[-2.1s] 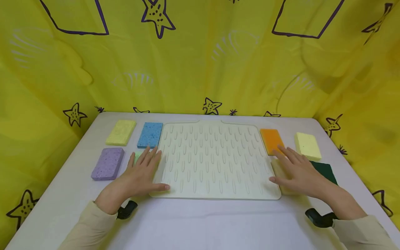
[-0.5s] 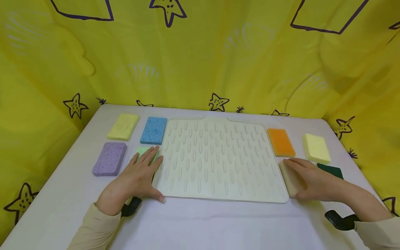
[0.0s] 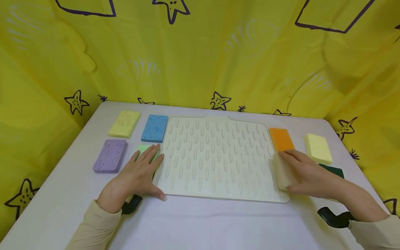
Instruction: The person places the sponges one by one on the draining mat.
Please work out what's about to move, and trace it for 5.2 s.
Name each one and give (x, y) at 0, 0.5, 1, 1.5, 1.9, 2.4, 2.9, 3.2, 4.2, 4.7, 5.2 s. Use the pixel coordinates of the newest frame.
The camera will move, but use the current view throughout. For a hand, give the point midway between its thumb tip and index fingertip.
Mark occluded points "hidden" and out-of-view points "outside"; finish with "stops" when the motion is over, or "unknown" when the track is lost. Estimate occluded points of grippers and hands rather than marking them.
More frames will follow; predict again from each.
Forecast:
beige sponge: (288, 172) (270, 165) (257, 163) (242, 162) (234, 163) (216, 164) (206, 166) (197, 167) (177, 170) stops
right hand: (285, 170) (266, 164) (253, 161) (239, 161) (230, 161) (214, 163) (202, 166) (193, 167) (172, 169) stops

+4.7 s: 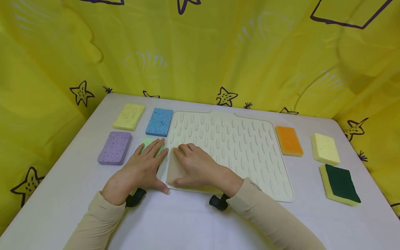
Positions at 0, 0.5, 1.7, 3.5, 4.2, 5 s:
right hand: (175, 166) (175, 166) (192, 167) (229, 158) (254, 157) (282, 158)

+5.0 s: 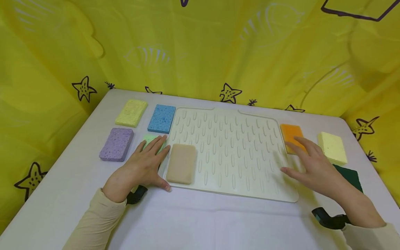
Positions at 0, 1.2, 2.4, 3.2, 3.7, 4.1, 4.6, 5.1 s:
dark green and yellow sponge: (347, 183) (347, 183) (344, 182) (342, 178) (339, 174) (328, 167) (315, 163) (300, 158)
right hand: (287, 157) (312, 161) (334, 178) (335, 175) (332, 172) (320, 166) (307, 161) (294, 157)

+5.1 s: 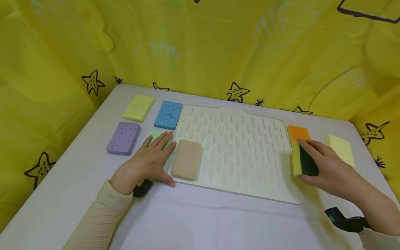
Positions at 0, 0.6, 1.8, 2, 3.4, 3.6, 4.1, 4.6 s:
dark green and yellow sponge: (309, 159) (295, 155) (275, 154) (269, 154) (235, 158) (230, 160) (221, 164) (217, 165)
right hand: (301, 159) (286, 155) (266, 160) (262, 160) (230, 160) (226, 161) (216, 165) (212, 166)

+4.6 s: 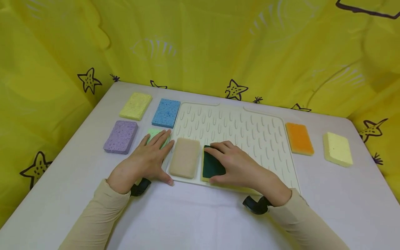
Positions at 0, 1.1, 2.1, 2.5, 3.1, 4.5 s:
right hand: (210, 164) (213, 160) (249, 146) (264, 142) (280, 135) (292, 131)

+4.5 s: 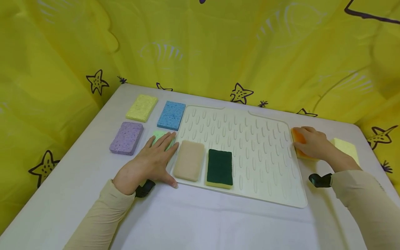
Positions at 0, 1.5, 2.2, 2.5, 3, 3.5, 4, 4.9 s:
orange and yellow sponge: (305, 143) (308, 144) (303, 145) (299, 145) (291, 149) (279, 154) (270, 157) (256, 165)
right hand: (298, 136) (304, 133) (298, 133) (295, 133) (284, 136) (273, 142) (265, 146) (250, 154)

